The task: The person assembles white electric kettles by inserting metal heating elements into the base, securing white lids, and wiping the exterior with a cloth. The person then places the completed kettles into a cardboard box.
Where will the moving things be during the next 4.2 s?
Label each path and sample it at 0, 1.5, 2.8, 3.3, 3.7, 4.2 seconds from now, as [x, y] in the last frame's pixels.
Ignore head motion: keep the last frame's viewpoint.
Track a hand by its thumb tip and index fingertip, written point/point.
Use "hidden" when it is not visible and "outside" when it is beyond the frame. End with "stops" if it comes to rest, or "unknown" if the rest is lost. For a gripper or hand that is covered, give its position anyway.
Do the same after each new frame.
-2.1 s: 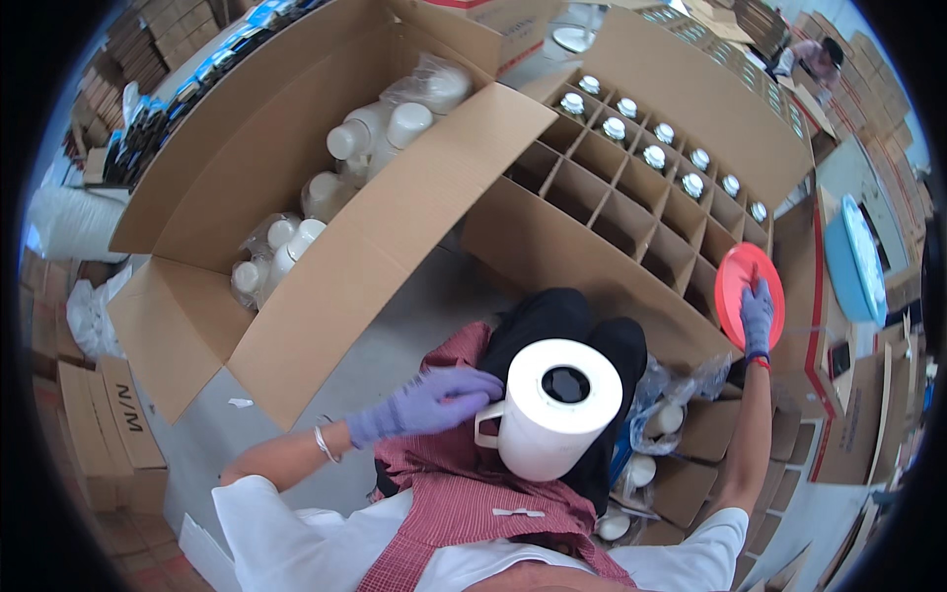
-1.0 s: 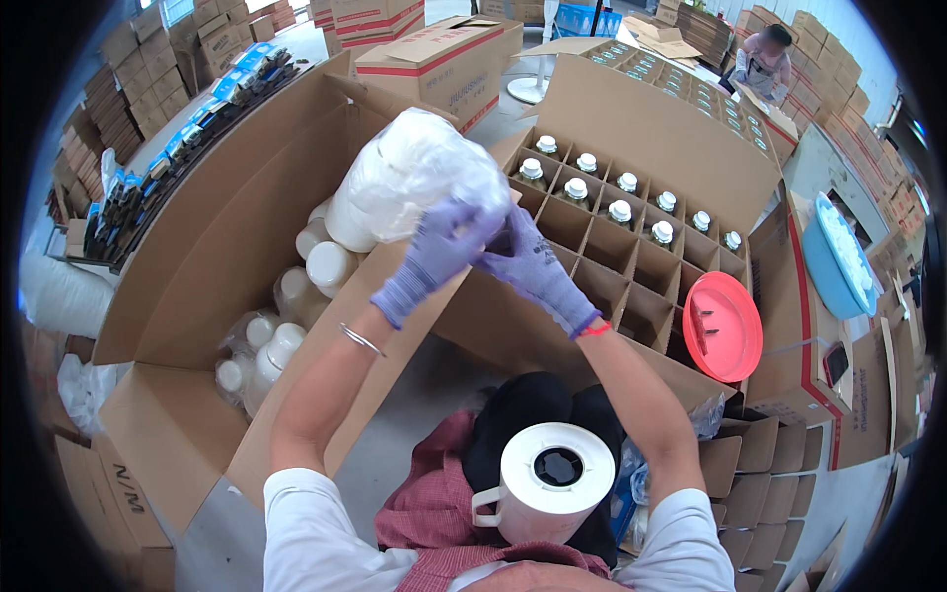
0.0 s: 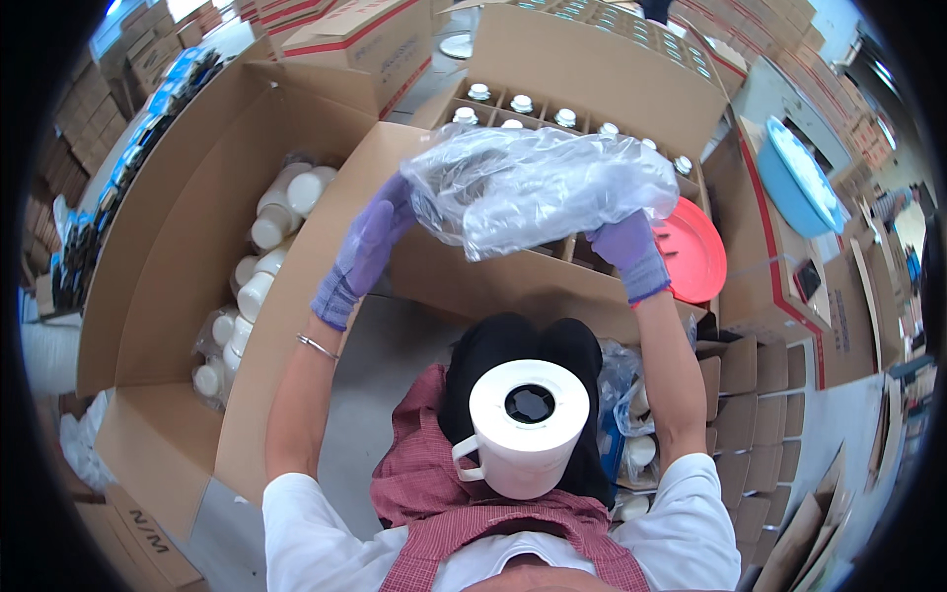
white kettle with handle: [525, 429] [545, 381] [669, 582] [675, 561] hidden hidden
clear plastic bag: [533, 185] [610, 390] outside [680, 569] hidden hidden
left hand: [387, 196]/[415, 176] [494, 424]/[489, 393] [585, 524]/[623, 505] [554, 484]/[581, 451] [300, 270]/[323, 246] [279, 250]/[256, 219]
right hand: [579, 219]/[580, 191] [538, 512]/[582, 476] outside outside [725, 531]/[730, 530] [676, 349]/[681, 327]

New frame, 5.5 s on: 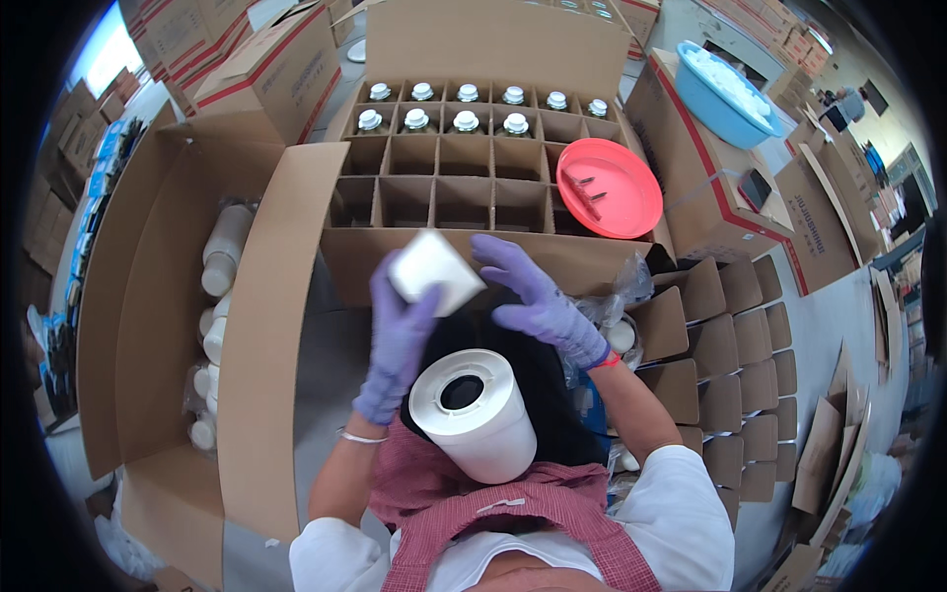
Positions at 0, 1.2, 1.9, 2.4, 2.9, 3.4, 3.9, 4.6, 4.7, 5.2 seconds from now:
white kettle with handle: [479, 425] [490, 413] [487, 403] [487, 403] [487, 403] [482, 423] [438, 396] [438, 342] [458, 352] [489, 417]
white cup-shaped cap: [435, 272] [598, 199] stops
white round base lid with black center: [462, 391] [488, 365] [471, 235] [499, 197] [499, 197] [499, 197] [499, 197] [499, 197] [499, 197] [485, 196]
shiny silver inner liner: [515, 127] [515, 127] [515, 127] [523, 128] [485, 134] [441, 351] [482, 395] stops
left hand: [425, 291]/[404, 257] [413, 370]/[438, 348] [465, 279]/[466, 236] [458, 273]/[460, 241] [425, 216]/[449, 196] [419, 364]/[397, 303] [397, 420]/[396, 386] [385, 330]/[398, 303] [431, 332]/[442, 311] [449, 273]/[441, 243]
right hand: [496, 309]/[481, 257] [547, 371]/[540, 335] [484, 248]/[483, 219] [500, 129]/[511, 114] [511, 138]/[511, 94] [553, 432]/[556, 383] [509, 441]/[501, 345] [521, 409]/[543, 338] [544, 407]/[538, 365] [495, 209]/[472, 197]

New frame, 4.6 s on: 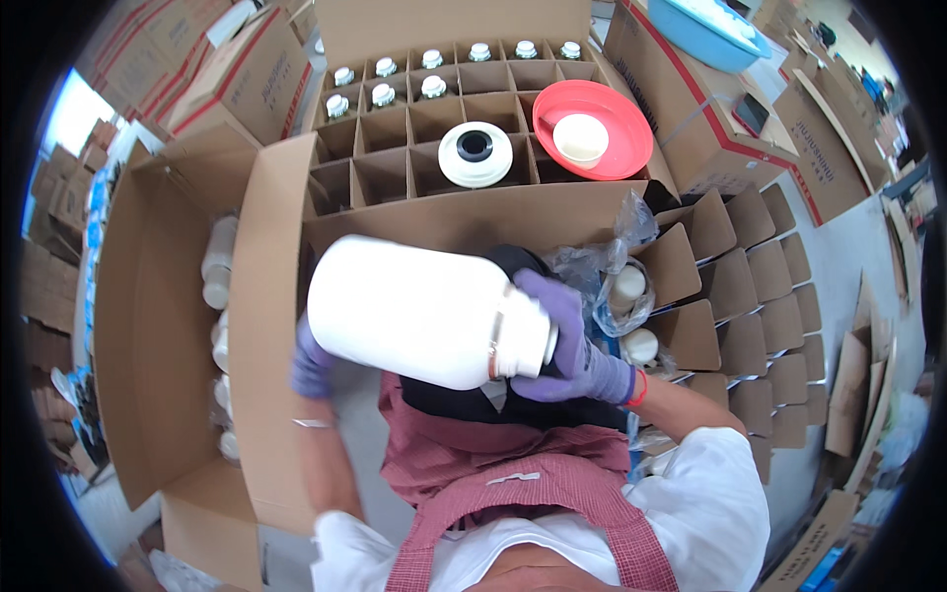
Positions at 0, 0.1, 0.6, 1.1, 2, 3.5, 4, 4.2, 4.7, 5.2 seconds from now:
white kettle with handle: [422, 314] [446, 321] [486, 385] [486, 385] [486, 385] [541, 376] [548, 339] [537, 348] [567, 313] [544, 330]
white round base lid with black center: [475, 152] [475, 152] [459, 158] [455, 194] [470, 319] [611, 359] [607, 312] [595, 318] [628, 301] [599, 304]
left hand: [370, 310]/[381, 281] [414, 305]/[425, 281] [424, 241]/[415, 212] [453, 236]/[446, 179] [450, 358]/[470, 304] [473, 352]/[488, 335] [462, 323]/[475, 307] [449, 305]/[465, 298] [487, 300]/[497, 283] [459, 272]/[473, 278]
right hand: [516, 373]/[524, 295] [545, 368]/[531, 324] [472, 169]/[446, 161] [490, 183]/[459, 198] [512, 250]/[512, 257] [593, 346]/[572, 294] [558, 274]/[551, 240] [561, 320]/[550, 250] [572, 282]/[562, 235] [565, 265]/[559, 216]

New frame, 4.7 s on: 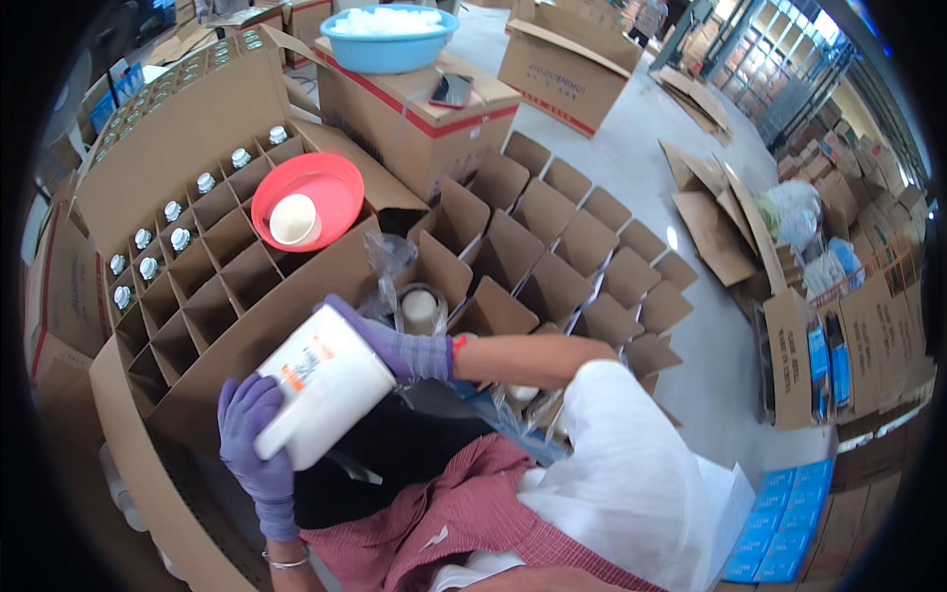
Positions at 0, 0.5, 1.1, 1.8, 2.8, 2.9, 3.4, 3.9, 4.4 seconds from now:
white kettle with handle: [318, 388] [303, 415] [163, 374] [181, 312] [149, 380] [199, 421] [235, 465] [256, 469] [302, 502]
white cup-shaped cap: [294, 221] [294, 221] [294, 221] [275, 237] [218, 443] [235, 504] [267, 524] [305, 544] [346, 561]
white round base lid with black center: [360, 343] [329, 365] [104, 312] [136, 308] [101, 323] [175, 373] [237, 432] [257, 417] [270, 452]
red-handled pronged tool: hidden hidden hidden hidden [255, 233] [271, 222] [256, 400] [257, 384] [310, 190]
left hand: [263, 418]/[264, 398] [232, 409]/[250, 406] [175, 439]/[172, 412] [193, 362]/[205, 331] [155, 432]/[146, 401] [163, 454]/[176, 438] [192, 446]/[214, 443] [216, 476]/[224, 463] [268, 555]/[255, 531]
right hand: [318, 357]/[290, 325] [292, 352]/[265, 316] [288, 243]/[281, 208] [288, 215]/[283, 193] [253, 274]/[257, 268] [269, 228]/[279, 220] [256, 385]/[243, 388] [258, 397]/[292, 394] [314, 197]/[323, 180]

